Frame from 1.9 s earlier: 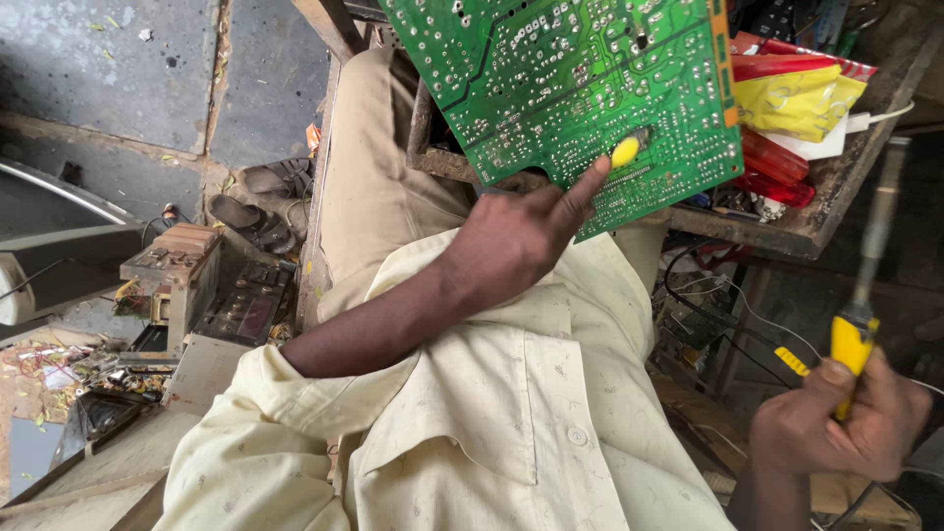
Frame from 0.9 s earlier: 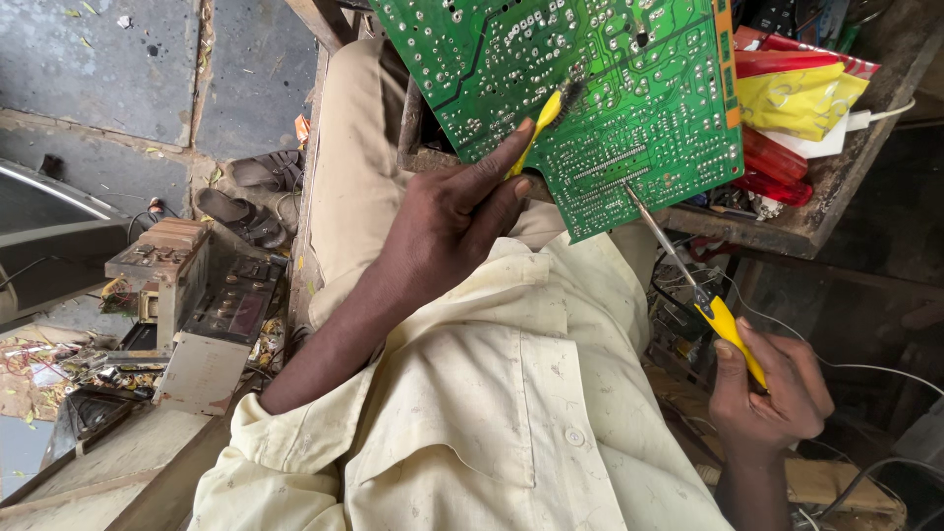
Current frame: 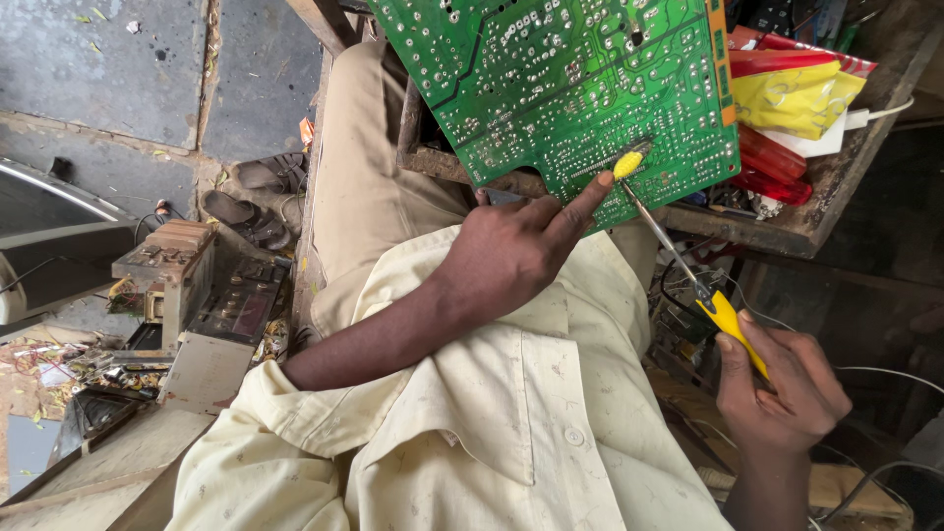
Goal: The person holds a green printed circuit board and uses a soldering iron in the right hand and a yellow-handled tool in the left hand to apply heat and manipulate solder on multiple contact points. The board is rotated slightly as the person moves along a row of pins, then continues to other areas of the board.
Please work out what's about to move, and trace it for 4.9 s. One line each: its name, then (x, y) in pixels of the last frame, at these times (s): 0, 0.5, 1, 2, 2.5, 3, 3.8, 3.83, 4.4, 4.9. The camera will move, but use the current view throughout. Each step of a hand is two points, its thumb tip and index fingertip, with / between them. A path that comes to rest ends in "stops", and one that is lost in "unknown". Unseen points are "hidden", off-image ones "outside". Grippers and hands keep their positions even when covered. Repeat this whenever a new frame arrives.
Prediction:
yellow toothbrush: (625, 165) (634, 194) (637, 246) (558, 122) (584, 149) (624, 167) (632, 236) (619, 283) (538, 121) (542, 123)
yellow-handled soldering iron: (712, 302) (752, 323) (754, 315) (724, 303) (731, 296) (726, 291) (806, 308) (797, 305) (724, 309) (719, 308)
left hand: (562, 236)/(600, 172) (585, 249)/(609, 204) (590, 286)/(619, 243) (533, 204)/(535, 129) (557, 228)/(562, 154) (551, 237)/(594, 173) (574, 261)/(606, 219) (579, 271)/(605, 236) (516, 205)/(516, 131) (521, 208)/(519, 132)
right hand: (722, 331)/(746, 318) (790, 363)/(804, 352) (773, 349)/(790, 337) (740, 338)/(763, 327) (749, 332)/(775, 313) (740, 324)/(764, 307) (811, 349)/(829, 337) (804, 347)/(821, 335) (738, 336)/(760, 331) (731, 336)/(755, 327)

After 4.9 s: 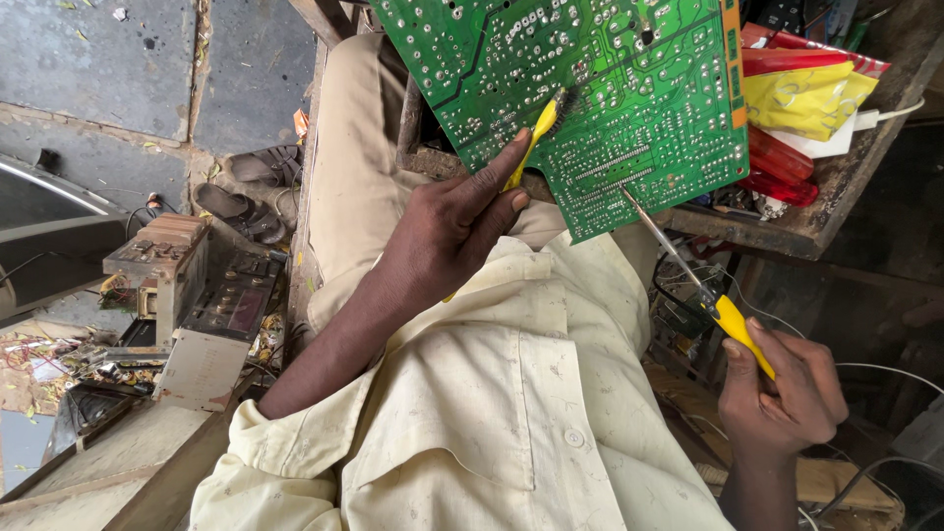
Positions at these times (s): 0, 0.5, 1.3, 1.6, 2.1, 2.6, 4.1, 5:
yellow toothbrush: (544, 121) (546, 121) (610, 162) (624, 167) (624, 223) (644, 238) (620, 162) (624, 234)
yellow-handled soldering iron: (718, 307) (720, 307) (726, 299) (720, 297) (912, 345) (779, 306) (710, 306) (761, 307)
left hand: (522, 207)/(521, 130) (523, 206)/(523, 128) (574, 242)/(584, 169) (547, 238)/(595, 173) (571, 249)/(602, 201) (576, 274)/(608, 224) (580, 242)/(593, 173) (576, 276)/(615, 233)
right hand: (730, 335)/(754, 326) (734, 340)/(758, 331) (742, 332)/(767, 316) (731, 327)/(756, 317) (884, 375)/(913, 356) (787, 347)/(803, 337) (720, 334)/(744, 322) (771, 346)/(788, 337)

